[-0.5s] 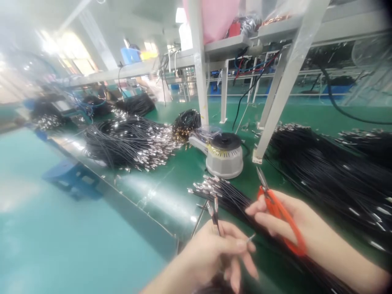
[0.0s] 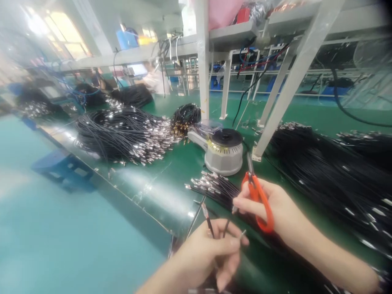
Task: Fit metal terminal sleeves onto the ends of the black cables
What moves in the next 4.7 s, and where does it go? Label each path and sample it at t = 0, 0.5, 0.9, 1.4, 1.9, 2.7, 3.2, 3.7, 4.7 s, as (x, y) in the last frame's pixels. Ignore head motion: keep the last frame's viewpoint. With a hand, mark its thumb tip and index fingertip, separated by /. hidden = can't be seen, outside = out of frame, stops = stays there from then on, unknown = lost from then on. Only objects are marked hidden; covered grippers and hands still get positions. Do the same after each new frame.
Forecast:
red-handled scissors: (257, 193) (269, 212) (285, 240) (305, 265) (283, 248) (239, 215) (274, 208) (323, 258) (318, 267)
small bunch of black cables with metal ends: (216, 235) (218, 230) (218, 236) (219, 242) (219, 243) (224, 241) (221, 235) (230, 249) (228, 250)
left hand: (242, 242)/(245, 245) (239, 229)/(234, 229) (248, 239)/(244, 241) (249, 249)/(245, 250) (252, 251)/(248, 249) (257, 258)/(255, 268) (245, 227)/(244, 228) (258, 256)/(264, 262) (257, 259)/(257, 263)
right hand: (230, 204)/(245, 201) (243, 223)/(258, 222) (261, 248)/(278, 253) (296, 275)/(308, 291) unknown

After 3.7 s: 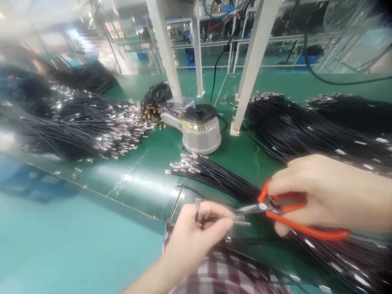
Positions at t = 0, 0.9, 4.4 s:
red-handled scissors: (283, 212) (279, 220) (250, 155)
small bunch of black cables with metal ends: (205, 223) (204, 224) (178, 201)
right hand: (278, 213)/(289, 226) (269, 240)/(289, 232) (187, 193)/(191, 186)

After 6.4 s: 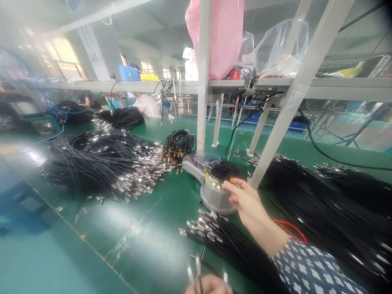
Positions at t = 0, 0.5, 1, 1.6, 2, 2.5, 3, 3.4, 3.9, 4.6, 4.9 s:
piece of yellow tape: (232, 180) (236, 206) (242, 248) (244, 287) (243, 288) (243, 289) (241, 290) (239, 290) (237, 291) (239, 281) (239, 280)
right hand: (222, 182)/(231, 183) (227, 167)/(226, 153) (249, 253)/(245, 253) outside outside outside outside outside outside outside outside

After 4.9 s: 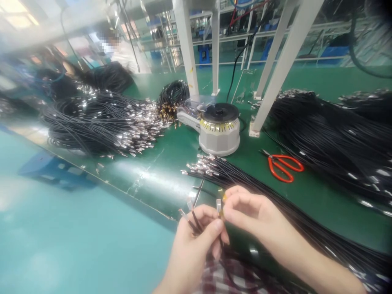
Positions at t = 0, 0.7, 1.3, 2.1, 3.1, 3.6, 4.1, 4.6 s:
small bunch of black cables with metal ends: (205, 229) (205, 229) (204, 227) (203, 226) (203, 226) (200, 223) stops
piece of yellow tape: (221, 216) (221, 215) (221, 210) (219, 211) (216, 212) (210, 212) (211, 206) (213, 211)
piece of yellow tape: (222, 194) (224, 193) (224, 194) (222, 196) (218, 197) (214, 191) (215, 184) (209, 193)
left hand: (224, 217)/(221, 225) (226, 218)/(222, 225) (220, 210)/(222, 226) (222, 216)/(216, 225) (221, 216)/(218, 226) (216, 216)/(219, 231) (214, 212)/(215, 228) (216, 212)/(216, 229)
right hand: (224, 211)/(232, 223) (222, 210)/(231, 220) (225, 205)/(226, 215) (222, 209)/(231, 226) (216, 211)/(225, 227) (214, 203)/(221, 211) (218, 194)/(215, 200) (211, 204)/(214, 211)

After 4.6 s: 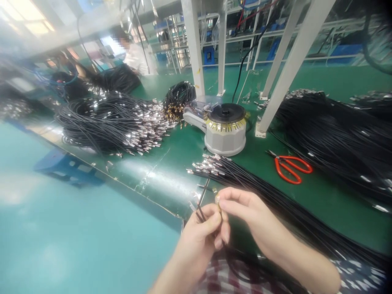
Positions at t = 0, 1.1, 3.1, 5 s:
piece of yellow tape: (216, 191) (215, 195) (224, 193) hidden
left hand: (223, 210)/(223, 226) (222, 210)/(221, 224) (231, 214)/(226, 217) unknown
right hand: (218, 202)/(221, 208) (217, 207)/(217, 209) (228, 207)/(228, 216) unknown

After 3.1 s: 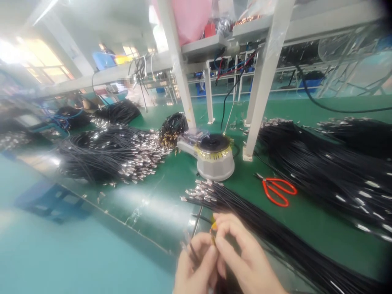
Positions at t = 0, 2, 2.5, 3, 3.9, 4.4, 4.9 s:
small bunch of black cables with metal ends: (200, 255) hidden hidden hidden (213, 263) (209, 271) (207, 273)
piece of yellow tape: (213, 238) hidden hidden hidden (230, 244) (227, 252) (226, 253)
piece of yellow tape: (214, 224) hidden (225, 120) (226, 145) (230, 230) (224, 234) (232, 226)

